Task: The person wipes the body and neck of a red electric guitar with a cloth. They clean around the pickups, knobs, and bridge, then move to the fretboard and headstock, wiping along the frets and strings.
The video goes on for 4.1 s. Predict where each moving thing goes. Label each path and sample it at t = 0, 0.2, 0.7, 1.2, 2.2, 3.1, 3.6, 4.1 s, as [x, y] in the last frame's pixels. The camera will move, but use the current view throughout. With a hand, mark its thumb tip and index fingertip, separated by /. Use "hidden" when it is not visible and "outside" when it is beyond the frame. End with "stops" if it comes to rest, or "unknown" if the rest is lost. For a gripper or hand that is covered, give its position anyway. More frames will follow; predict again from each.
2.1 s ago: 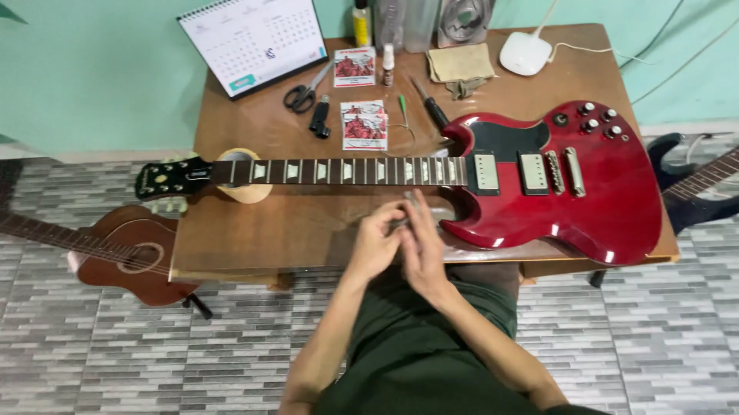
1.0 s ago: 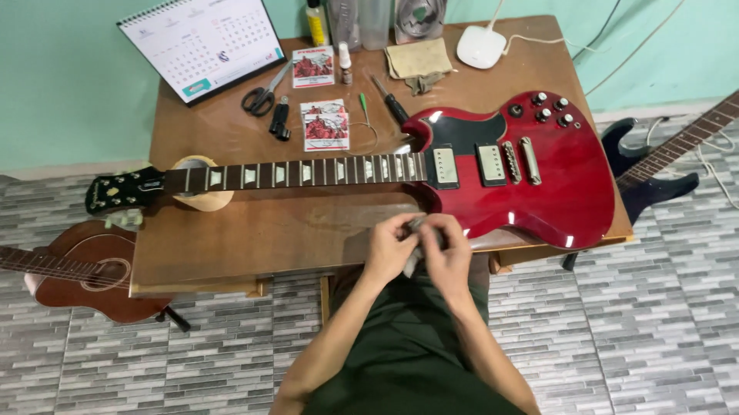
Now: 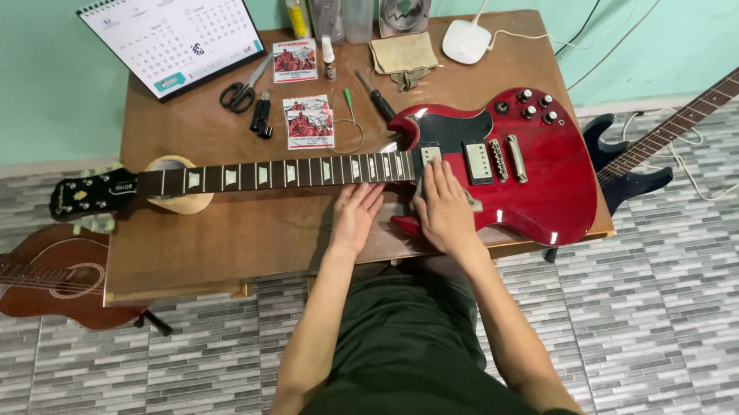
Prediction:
grey wiping cloth: [448, 198] [451, 178] [418, 162] [460, 111] [385, 122] [466, 140] [462, 148] [464, 152]
left hand: [365, 185]/[363, 180] [366, 183]/[369, 184] [376, 184]/[374, 187] [410, 214]/[407, 202] [450, 196]/[439, 183] [409, 225]/[410, 221] [412, 230]/[412, 224] [413, 231]/[412, 223]
right hand: [415, 200]/[427, 168] [429, 173]/[421, 144] [414, 179]/[403, 153] [465, 116]/[455, 113] [394, 132]/[385, 129] [462, 169]/[458, 149] [458, 166]/[452, 161] [468, 172]/[468, 172]

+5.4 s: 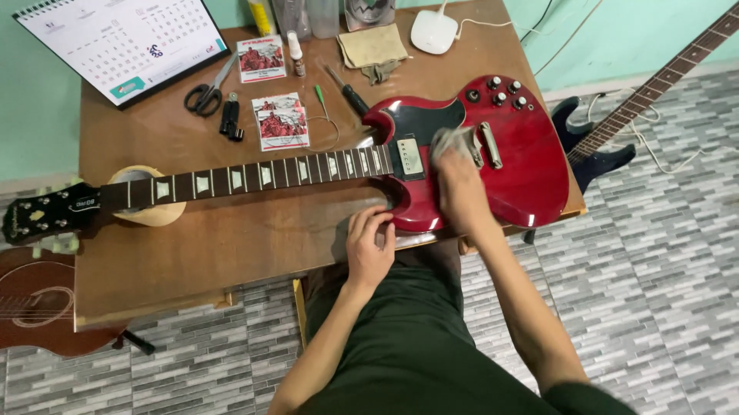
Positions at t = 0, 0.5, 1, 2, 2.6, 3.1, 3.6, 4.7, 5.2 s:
grey wiping cloth: [453, 144] [443, 144] [394, 204] [429, 192] [446, 121] [441, 116] [497, 125] [492, 160] [471, 107]
left hand: [391, 223]/[391, 216] [397, 225]/[395, 218] [348, 215]/[347, 208] [395, 204]/[395, 196] [399, 216]/[398, 207] [404, 213]/[404, 204] [474, 178]/[456, 141] [480, 141]/[486, 116] [478, 167]/[477, 139]
right hand: [439, 170]/[430, 157] [417, 170]/[424, 139] [361, 246]/[361, 219] [401, 218]/[413, 189] [419, 148]/[444, 121] [425, 150]/[436, 124] [475, 132]/[488, 108] [503, 182]/[500, 168] [477, 119]/[477, 102]

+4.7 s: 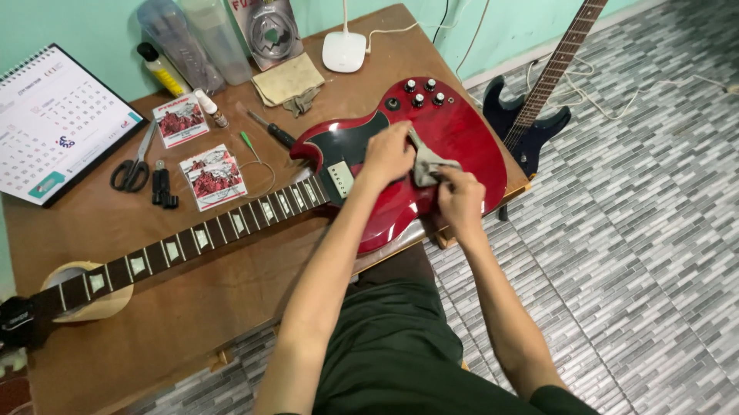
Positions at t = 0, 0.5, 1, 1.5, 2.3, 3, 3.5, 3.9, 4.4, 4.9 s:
grey wiping cloth: [428, 163] [398, 115] [456, 136] [399, 82] [430, 74] [429, 84] [411, 89] [442, 97] [434, 109] [429, 105]
left hand: [412, 147]/[412, 122] [413, 175]/[405, 148] [371, 204]/[368, 181] [380, 219]/[375, 200] [379, 221]/[376, 206] [378, 221]/[375, 205] [379, 221]/[374, 206] [374, 219]/[346, 211] [373, 220]/[345, 227] [372, 221]/[344, 226]
right hand: [444, 181]/[437, 168] [406, 126]/[402, 109] [465, 149]/[464, 141] [413, 78]/[399, 83] [439, 80]/[429, 65] [450, 82]/[456, 72] [416, 91]/[408, 83] [435, 89]/[444, 90] [416, 97]/[433, 97] [411, 87]/[411, 84]

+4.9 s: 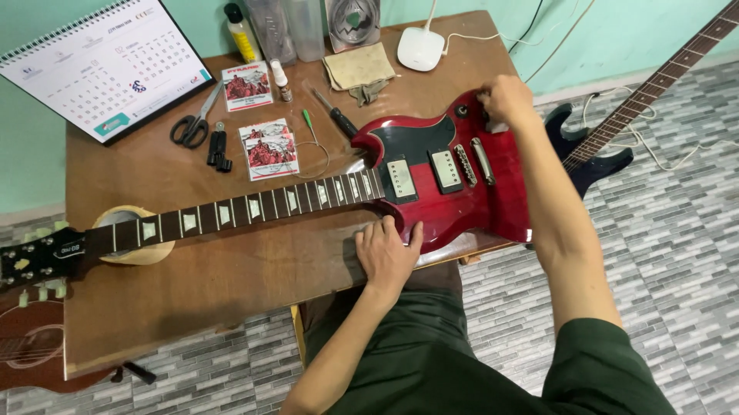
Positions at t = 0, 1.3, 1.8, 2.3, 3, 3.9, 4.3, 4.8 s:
grey wiping cloth: [494, 118] [522, 140] [502, 81] [499, 92] [503, 106] [494, 101] [470, 96] [480, 102]
right hand: [480, 96]/[481, 93] [503, 113]/[516, 112] [511, 70]/[515, 59] [509, 110]/[494, 109] [492, 85]/[489, 83] [506, 103]/[489, 106] [478, 89]/[467, 93] [494, 101]/[496, 97]

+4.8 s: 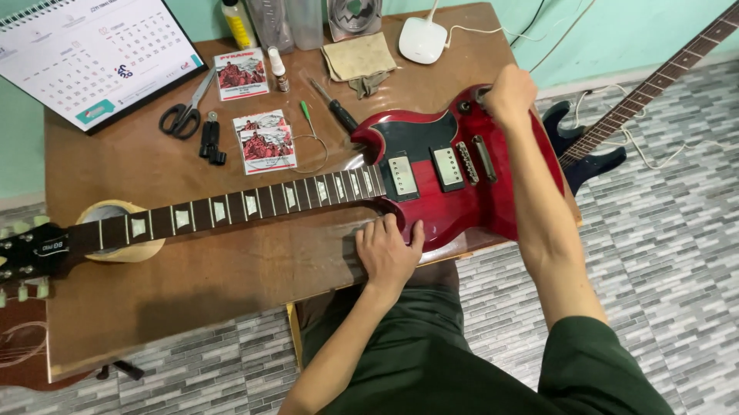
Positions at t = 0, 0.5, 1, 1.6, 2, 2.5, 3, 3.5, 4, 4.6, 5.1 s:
grey wiping cloth: [485, 97] [472, 108] [468, 97] [501, 110] [502, 104] [516, 118] [499, 112] [497, 103] [475, 95] [509, 118] [502, 116]
right hand: [499, 97]/[501, 93] [487, 110]/[484, 112] [477, 88]/[483, 90] [516, 109]/[505, 102] [522, 104]/[516, 101] [530, 109]/[524, 105] [509, 111]/[505, 112] [509, 105]/[495, 110] [482, 89]/[474, 90] [494, 79]/[514, 104] [487, 86]/[499, 94]

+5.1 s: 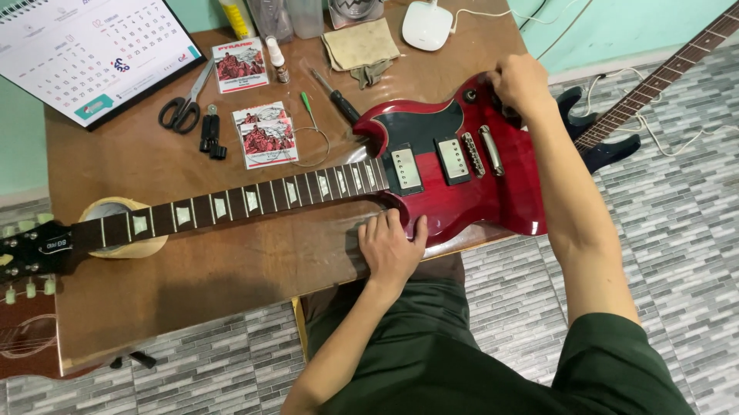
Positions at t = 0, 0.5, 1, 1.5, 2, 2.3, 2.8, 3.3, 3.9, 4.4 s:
grey wiping cloth: [506, 104] [500, 120] [519, 118] [520, 119] [533, 127] [525, 133] [523, 195] [529, 185] [541, 169] [604, 109]
right hand: [490, 72]/[503, 80] [492, 92]/[511, 106] [514, 84]/[524, 98] [531, 100]/[513, 98] [521, 91]/[537, 80] [536, 141]/[530, 133] [511, 223]/[504, 196] [498, 218]/[506, 182] [559, 180]/[550, 174] [604, 109]/[599, 103]

